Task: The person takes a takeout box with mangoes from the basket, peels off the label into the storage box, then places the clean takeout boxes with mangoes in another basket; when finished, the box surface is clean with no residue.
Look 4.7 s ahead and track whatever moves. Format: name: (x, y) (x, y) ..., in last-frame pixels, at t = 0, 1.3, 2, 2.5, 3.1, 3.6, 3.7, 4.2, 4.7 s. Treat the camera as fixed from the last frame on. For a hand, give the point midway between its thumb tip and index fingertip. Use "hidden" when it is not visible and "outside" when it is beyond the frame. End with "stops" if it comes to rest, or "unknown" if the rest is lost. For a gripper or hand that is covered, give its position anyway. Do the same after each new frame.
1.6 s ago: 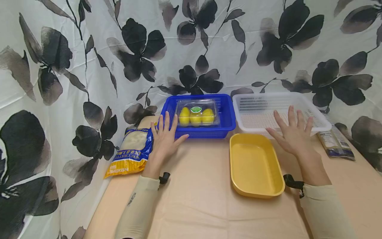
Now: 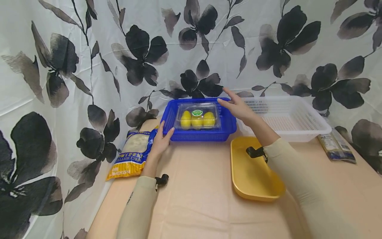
clear plastic takeout box with mangoes: (198, 117) (196, 117) (196, 117) (198, 109) (200, 104) (200, 118) (201, 122) (201, 136) (198, 147)
round green and white label sticker: (197, 113) (196, 113) (196, 112) (197, 105) (200, 99) (201, 112) (201, 117) (201, 132) (196, 143)
right hand: (221, 93) (212, 111) (210, 109) (212, 101) (220, 97) (224, 111) (223, 115) (224, 130) (221, 142)

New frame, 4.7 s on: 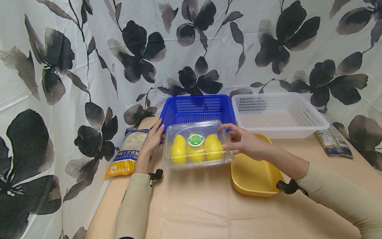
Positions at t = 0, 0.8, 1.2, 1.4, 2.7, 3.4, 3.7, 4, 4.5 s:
clear plastic takeout box with mangoes: (197, 145) (194, 156) stops
round green and white label sticker: (195, 140) (192, 152) (191, 150) (191, 149) (193, 152) stops
left hand: (160, 122) (160, 121) (160, 121) (160, 121) (160, 122) (167, 124) (172, 136) (173, 142) (173, 143)
right hand: (220, 139) (213, 151) (212, 151) (211, 150) (213, 154) (208, 136) (204, 135) (198, 138) (196, 148)

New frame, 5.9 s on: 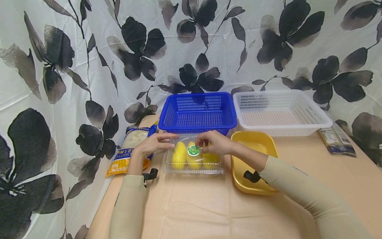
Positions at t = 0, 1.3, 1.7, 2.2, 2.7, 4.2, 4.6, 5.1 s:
round green and white label sticker: (193, 151) (193, 151) (194, 151) (193, 151) (194, 151) (194, 151) (200, 147) (224, 138)
right hand: (196, 151) (193, 150) (190, 150) (191, 151) (189, 151) (191, 148) (199, 143) (226, 133)

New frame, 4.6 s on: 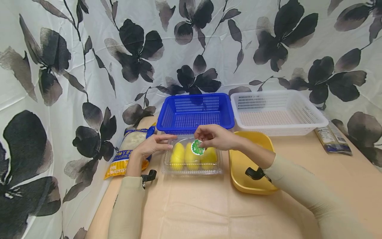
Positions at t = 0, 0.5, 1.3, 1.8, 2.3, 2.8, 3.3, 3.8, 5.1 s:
round green and white label sticker: (198, 147) (222, 138) (244, 145) (246, 148) (248, 155) (247, 160) stops
right hand: (197, 144) (224, 134) (247, 141) (250, 144) (250, 151) (249, 156) (249, 158) (247, 159) (305, 105)

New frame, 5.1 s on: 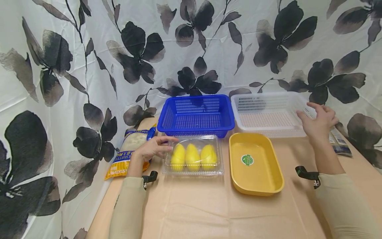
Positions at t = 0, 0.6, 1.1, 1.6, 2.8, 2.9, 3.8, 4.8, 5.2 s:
clear plastic takeout box with mangoes: (193, 156) (193, 156) (191, 157) (188, 157) (206, 121) (210, 117) (253, 93) (265, 102) (266, 107)
left hand: (174, 145) (173, 147) (171, 148) (167, 148) (178, 120) (182, 116) (226, 93) (249, 98) (253, 103)
right hand: (304, 107) (313, 116) (312, 117) (312, 117) (310, 117) stops

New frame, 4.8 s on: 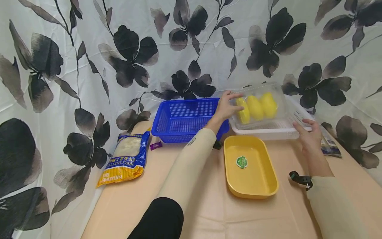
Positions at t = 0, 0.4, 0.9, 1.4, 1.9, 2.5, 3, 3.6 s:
clear plastic takeout box with mangoes: (258, 105) (259, 110) (259, 114) (259, 115) (260, 115) (260, 116) (262, 118) (259, 120)
left hand: (243, 101) (246, 106) (247, 109) (249, 114) (248, 114) (245, 114) (246, 116) (239, 113)

